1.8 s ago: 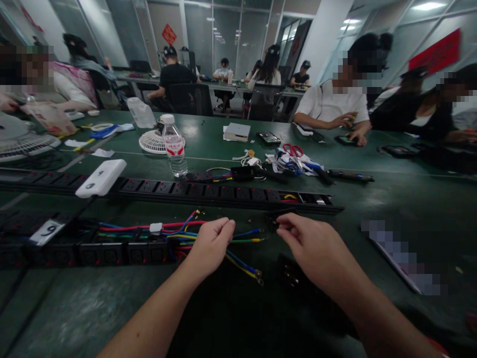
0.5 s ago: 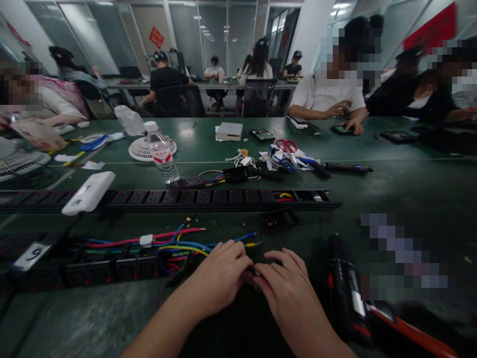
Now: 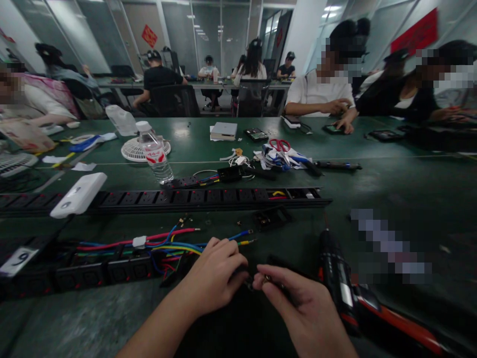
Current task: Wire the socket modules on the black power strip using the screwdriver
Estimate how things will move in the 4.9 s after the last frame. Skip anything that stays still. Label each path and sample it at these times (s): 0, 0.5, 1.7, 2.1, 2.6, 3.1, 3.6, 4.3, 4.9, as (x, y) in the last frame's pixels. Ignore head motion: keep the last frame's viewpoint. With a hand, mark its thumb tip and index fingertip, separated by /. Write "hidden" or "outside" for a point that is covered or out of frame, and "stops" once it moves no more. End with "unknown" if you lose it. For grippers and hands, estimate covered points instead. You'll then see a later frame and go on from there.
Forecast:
blue and yellow wires with ring terminals: (247, 280) (247, 284) (246, 280) (244, 279) (236, 274) stops
small brass screw: (266, 278) (271, 287) hidden (263, 291) (263, 290) (263, 288) (264, 288) (267, 288) (283, 280)
left hand: (245, 273)/(246, 271) (245, 271)/(245, 274) (245, 270)/(243, 275) (240, 267)/(245, 270) (224, 250)/(242, 242) (228, 240)/(225, 231) (231, 241)/(225, 232) (230, 238)/(230, 235) (221, 234)/(230, 233)
right hand: (262, 280)/(255, 270) (264, 285)/(266, 286) unknown

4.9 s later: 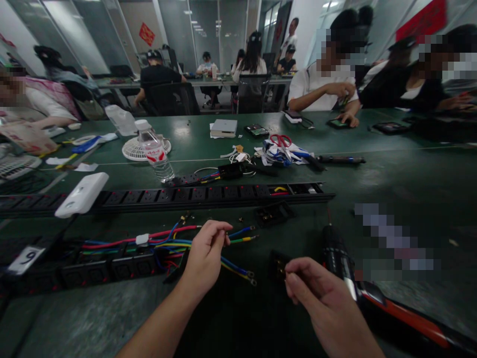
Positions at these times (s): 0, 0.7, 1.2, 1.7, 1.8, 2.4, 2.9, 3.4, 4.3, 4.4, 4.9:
black socket module: (281, 268) (282, 267) (275, 274) (269, 276) (268, 276) (268, 281) (262, 277) (260, 281) (261, 277) stops
blue and yellow wires with ring terminals: (237, 270) (237, 270) (245, 273) (246, 274) (245, 274) (246, 273) (244, 270) (244, 271) (243, 271) (243, 271) (235, 265)
small brass screw: (285, 274) (291, 270) hidden hidden hidden (279, 283) hidden hidden (267, 283) (267, 281) hidden
left hand: (223, 230)/(232, 229) (233, 247)/(248, 247) (240, 254)/(251, 248) (235, 251)/(247, 238) (235, 250)/(246, 237) (234, 248)/(246, 236) (236, 248)/(246, 235) (234, 242)/(244, 230) (232, 240)/(242, 228) (232, 241)/(242, 229) (234, 237)/(241, 233)
right hand: (287, 273)/(284, 272) (290, 269)/(289, 269) (280, 276)/(281, 276) (275, 277)/(276, 277) (276, 277)/(277, 277) (275, 281)/(277, 281) (268, 271)/(270, 270) (268, 278)/(272, 277) (267, 279)/(269, 279) (266, 278)/(268, 278) (278, 262)/(270, 258)

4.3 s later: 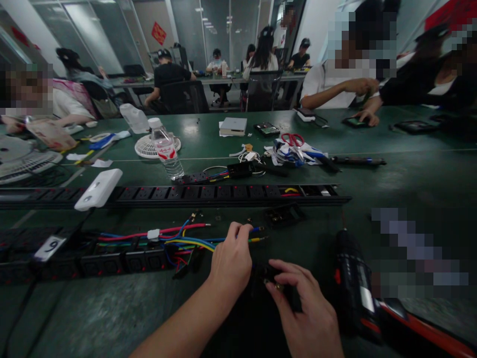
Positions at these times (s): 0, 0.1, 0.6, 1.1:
right hand: (277, 283)/(279, 283) (276, 281)/(278, 282) (289, 266)/(280, 261) (296, 250)/(291, 250)

